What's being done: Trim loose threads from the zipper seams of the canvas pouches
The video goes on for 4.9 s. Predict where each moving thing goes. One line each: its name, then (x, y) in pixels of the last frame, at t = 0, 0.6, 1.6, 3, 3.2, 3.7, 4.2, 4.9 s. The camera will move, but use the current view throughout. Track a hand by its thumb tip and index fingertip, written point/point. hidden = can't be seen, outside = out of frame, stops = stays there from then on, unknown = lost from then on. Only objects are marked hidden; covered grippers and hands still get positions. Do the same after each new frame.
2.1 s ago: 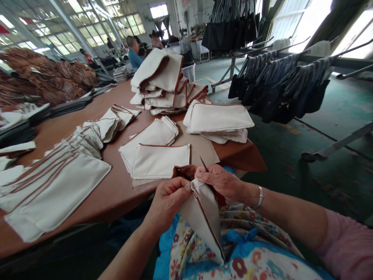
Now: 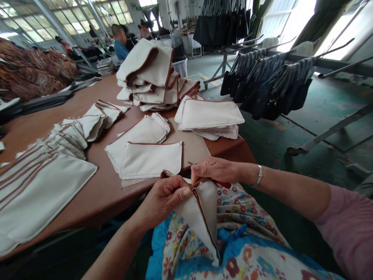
white canvas pouch with brown zipper: (199, 212) (213, 194) (194, 203) (196, 206) (197, 208) (196, 206) (199, 205) (199, 213)
red-handled thread snips: (211, 177) (219, 153) (201, 165) (207, 178) (211, 184) (210, 175) (213, 173) (218, 180)
left hand: (187, 187)/(185, 199) (182, 208)/(179, 210) (184, 191)/(182, 190) (191, 182)/(192, 192) (195, 183)/(194, 196) (196, 192)/(192, 198) (192, 205)/(193, 196) (196, 201)/(197, 192)
right hand: (192, 172)/(197, 190) (210, 164)/(212, 168) (195, 179)/(192, 176) (198, 185)/(197, 188) (203, 190)/(199, 193) (200, 186)/(203, 192) (201, 187)/(208, 189) (210, 173)/(208, 188)

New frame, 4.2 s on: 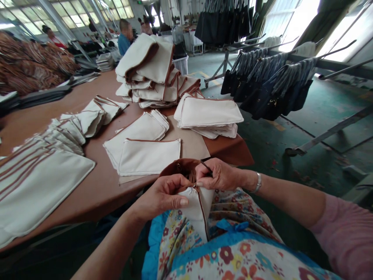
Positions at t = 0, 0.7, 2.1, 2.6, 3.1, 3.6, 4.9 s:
white canvas pouch with brown zipper: (195, 202) (193, 214) (202, 205) (203, 209) (202, 211) (194, 207) (196, 199)
red-handled thread snips: (210, 170) (215, 178) (209, 178) (212, 189) (212, 189) (191, 170) (208, 174)
left hand: (188, 202)/(190, 193) (192, 198)/(194, 189) (202, 199)/(198, 197) (200, 200)/(198, 195) (200, 204)/(199, 202) (190, 197)/(190, 194) (184, 178)/(186, 189)
right hand: (198, 185)/(205, 186) (206, 171)/(204, 185) (199, 178)/(212, 192) (204, 196)/(212, 198) (202, 180)/(213, 203) (185, 183)/(195, 185) (196, 188)/(200, 188)

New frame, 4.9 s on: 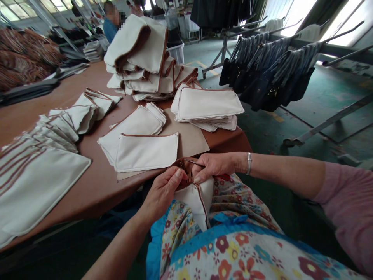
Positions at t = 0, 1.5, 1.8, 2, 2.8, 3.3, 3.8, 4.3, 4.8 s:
white canvas pouch with brown zipper: (196, 196) (195, 145) (205, 105) (207, 98) (206, 93) stops
white canvas pouch with brown zipper: (147, 152) (147, 152) (147, 152) (139, 151) (150, 185) (168, 247) (174, 226) (180, 202) (187, 193)
red-handled thread snips: (207, 169) (227, 99) (233, 95) (235, 94) (185, 143) (190, 163) (186, 166) (200, 140) (206, 177)
left hand: (183, 173)/(185, 184) (145, 150)/(142, 140) (154, 142)/(151, 135) (162, 144)/(161, 137) (161, 180)/(169, 170) (169, 190)/(174, 186) (175, 173)/(176, 174) (178, 174)/(182, 171) (182, 171)/(187, 167)
right hand: (195, 184)/(200, 183) (209, 117)/(209, 115) unknown

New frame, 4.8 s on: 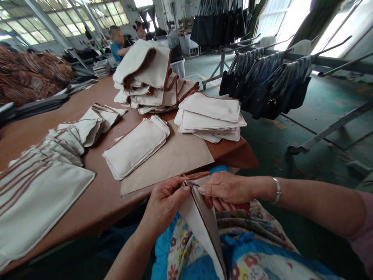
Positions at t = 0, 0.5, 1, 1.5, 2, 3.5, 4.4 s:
white canvas pouch with brown zipper: (202, 218) (204, 219) (211, 230) (207, 229) (209, 230) (213, 233) (181, 256)
red-handled thread snips: (216, 194) (226, 177) (204, 174) (202, 168) (207, 180) (216, 158) (208, 168)
left hand: (191, 188)/(195, 183) (192, 193)/(193, 196) (192, 191)/(197, 193) (192, 188)/(192, 193) (190, 180)/(194, 193) (177, 201)/(174, 209) (183, 210)/(178, 207)
right hand: (198, 193)/(213, 209) (207, 163)/(210, 177) (194, 183)/(198, 184) (191, 185)/(195, 179) (200, 188)/(196, 190) (210, 171)/(213, 174) (206, 180)/(197, 176)

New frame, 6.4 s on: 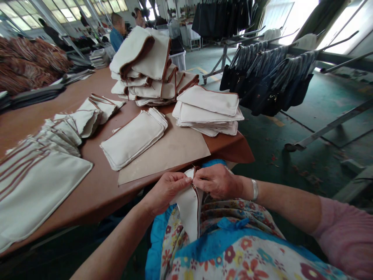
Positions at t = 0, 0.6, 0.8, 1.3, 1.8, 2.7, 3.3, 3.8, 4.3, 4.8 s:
white canvas pouch with brown zipper: (189, 204) (193, 205) (195, 203) (179, 159) (192, 127) (203, 99) stops
white canvas pouch with brown zipper: (132, 138) (132, 138) (132, 138) (132, 138) (128, 142) (133, 158) (131, 147) (103, 160) (13, 203) (196, 231)
white canvas pouch with brown zipper: hidden hidden hidden hidden hidden (166, 141) (175, 149) stops
red-handled thread snips: (204, 175) (204, 171) (205, 171) (205, 117) (223, 110) (236, 105) hidden hidden hidden (219, 191)
left hand: (193, 180)/(189, 189) (194, 187)/(189, 196) (191, 185)/(187, 193) (152, 158)/(141, 140) (152, 142)/(141, 132) (149, 162)/(156, 151) (124, 141)/(127, 142) unknown
right hand: (201, 188)/(195, 188) (194, 188)/(198, 188) (193, 181)/(197, 184) (190, 126)/(189, 127) unknown

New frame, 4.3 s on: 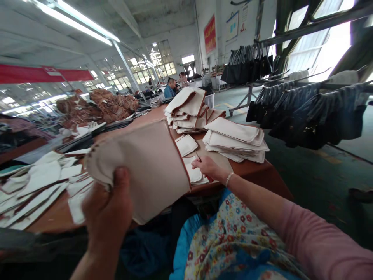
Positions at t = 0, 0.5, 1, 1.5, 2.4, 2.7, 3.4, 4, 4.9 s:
white canvas pouch with brown zipper: (142, 170) (223, 226) (224, 235) (226, 212) (223, 203) (224, 203) (223, 207) (224, 208) (225, 201)
red-handled thread snips: hidden (243, 195) (238, 197) (233, 181) (240, 177) (229, 173) (229, 175) (233, 173) (239, 170)
left hand: (128, 178)/(127, 173) (215, 241)/(218, 225) (209, 201)/(212, 191) (219, 190)/(218, 194) (221, 186)/(217, 192) (222, 186)/(219, 189) (222, 185)/(219, 192) (226, 186)/(223, 194) (212, 185)/(210, 196)
right hand: (193, 162)/(193, 168) (228, 188)/(222, 186) (223, 195)/(221, 195) (226, 191)/(227, 187) (227, 177)/(228, 181) (221, 184)/(225, 183) (226, 183)/(225, 184) (234, 197)/(226, 194) (230, 182)/(235, 186)

